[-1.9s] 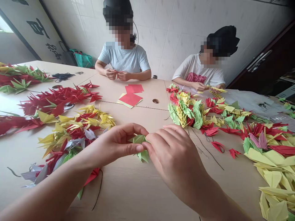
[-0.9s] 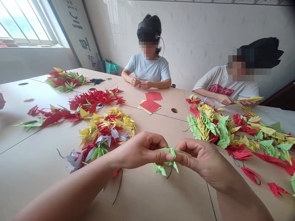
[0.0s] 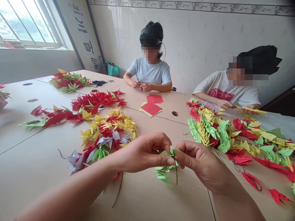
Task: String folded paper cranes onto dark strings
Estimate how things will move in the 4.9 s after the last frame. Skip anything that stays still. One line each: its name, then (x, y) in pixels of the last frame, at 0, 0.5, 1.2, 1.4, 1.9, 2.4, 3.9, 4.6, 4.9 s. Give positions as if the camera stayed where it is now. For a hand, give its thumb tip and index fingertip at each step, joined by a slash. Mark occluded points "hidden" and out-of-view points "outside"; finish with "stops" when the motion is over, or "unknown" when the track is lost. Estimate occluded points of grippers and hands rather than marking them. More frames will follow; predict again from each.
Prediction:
left hand: (177, 162)/(170, 156) (177, 161)/(166, 156) (177, 163)/(170, 152) (176, 162)/(169, 152) (177, 150)/(167, 150) (176, 150)/(166, 153) (167, 155)/(168, 148) (173, 149)/(166, 150) (172, 148)/(165, 149)
right hand: (173, 153)/(177, 162) (175, 156)/(178, 164) (174, 155)/(175, 163) (174, 156)/(175, 163) (174, 152)/(177, 148) (180, 151)/(175, 154) (181, 150)/(177, 154) (178, 151)/(174, 156) (177, 149)/(173, 155)

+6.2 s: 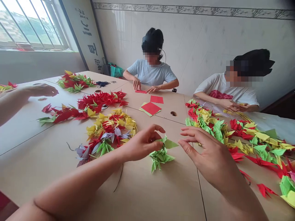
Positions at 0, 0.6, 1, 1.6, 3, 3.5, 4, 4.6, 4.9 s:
string of green paper cranes: (162, 155) (155, 166) (157, 164) (157, 164) (154, 155) (155, 160) (155, 160) (157, 161) (157, 164)
left hand: (165, 143)/(166, 136) (142, 208)/(153, 203) (145, 182)/(146, 178) (150, 159)/(153, 143) (153, 141)/(154, 140) (157, 150)/(157, 150) (159, 155)/(155, 152) (159, 161)/(157, 153) (159, 153)/(157, 155)
right hand: (181, 140)/(179, 136) (178, 148)/(175, 141) (184, 173)/(180, 162) (183, 171)/(185, 164) (179, 146)/(178, 148) (171, 154)/(172, 146) (181, 153)/(180, 141) (163, 158)/(173, 143) (165, 157)/(172, 144)

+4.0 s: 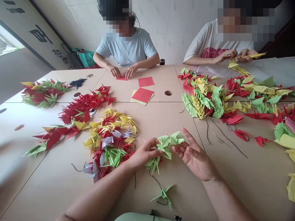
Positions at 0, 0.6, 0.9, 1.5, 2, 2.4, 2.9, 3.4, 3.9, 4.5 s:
string of green paper cranes: (162, 152) (164, 153) (165, 155) (166, 153) (166, 156) (162, 154) (160, 152) (163, 147) (171, 152) (171, 150)
left hand: (165, 151)/(160, 146) (166, 158)/(162, 147) (165, 149)/(163, 149) (160, 144)/(157, 146) (158, 141)/(156, 144) (158, 140)/(157, 143) (157, 140)/(160, 140) (155, 139)/(152, 143) (159, 145)/(156, 143) (157, 144)/(156, 144)
right hand: (186, 144)/(182, 128) (170, 154)/(175, 131) (171, 150)/(175, 132) (171, 150)/(172, 137) (178, 144)/(176, 132) (179, 145)/(175, 135) (169, 156)/(164, 153) (193, 151)/(189, 153) (200, 153)/(196, 147) (193, 150)/(189, 145)

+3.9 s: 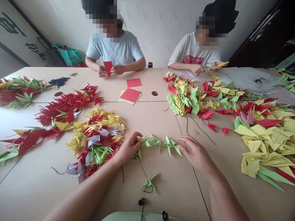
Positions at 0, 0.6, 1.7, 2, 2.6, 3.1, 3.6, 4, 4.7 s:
string of green paper cranes: (157, 146) (156, 145) (148, 147) (147, 147) (143, 148) (147, 147) (155, 146) (160, 144) (157, 145)
left hand: (145, 140)/(143, 139) (144, 139)/(143, 140) (144, 142)/(144, 140) (145, 139)/(144, 140) (135, 130)/(141, 133) (136, 130)/(142, 134) (141, 134)/(144, 137) (149, 154)/(149, 145) (145, 159)/(140, 154)
right hand: (180, 144)/(177, 140) (175, 143)/(172, 138) (156, 143)/(154, 140) (154, 145)/(148, 140) (152, 147)/(140, 145) (158, 150)/(145, 149) (164, 166)/(150, 166) (171, 145)/(171, 136) (178, 143)/(176, 140)

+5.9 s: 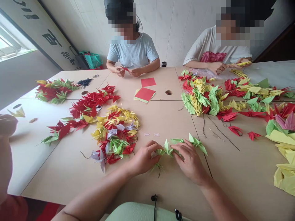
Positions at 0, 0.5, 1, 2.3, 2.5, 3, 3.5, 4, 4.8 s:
string of green paper cranes: (171, 149) (170, 149) (177, 147) (172, 145) (170, 145) (168, 146) (171, 147) (161, 147) (170, 145)
left hand: (159, 154)/(163, 151) (151, 154)/(161, 154) (159, 164)/(160, 159) (139, 156)/(148, 147) (139, 156)/(149, 147) (138, 157)/(149, 147) (140, 157)/(149, 144) (141, 158)/(148, 143) (144, 157)/(148, 143)
right hand: (175, 150)/(169, 148) (176, 149)/(168, 146) (196, 142)/(192, 139) (197, 146)/(191, 141) (188, 147)/(184, 145) (182, 145)/(179, 144) (171, 149)/(169, 145) (158, 151)/(156, 144) (170, 152)/(165, 145)

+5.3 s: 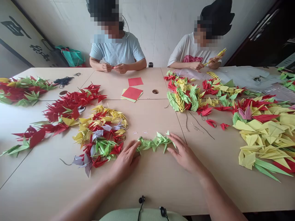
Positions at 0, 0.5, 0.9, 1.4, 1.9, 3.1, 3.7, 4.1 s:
string of green paper cranes: (157, 143) (157, 146) (159, 147) (159, 147) (164, 156) (146, 145) (143, 133) (144, 134)
left hand: (137, 155)/(141, 142) (147, 157)/(147, 147) (154, 162)/(152, 151) (153, 161)/(153, 153) (149, 162)/(149, 149) (121, 153)/(160, 114) (144, 117)/(145, 117) (141, 113)/(136, 109)
right hand: (170, 146)/(168, 135) (167, 158)/(165, 155) (155, 164)/(156, 164) (158, 170)/(163, 178) (180, 189)/(183, 196) (220, 88)/(213, 96) (173, 109)/(169, 108) (152, 124)/(152, 110)

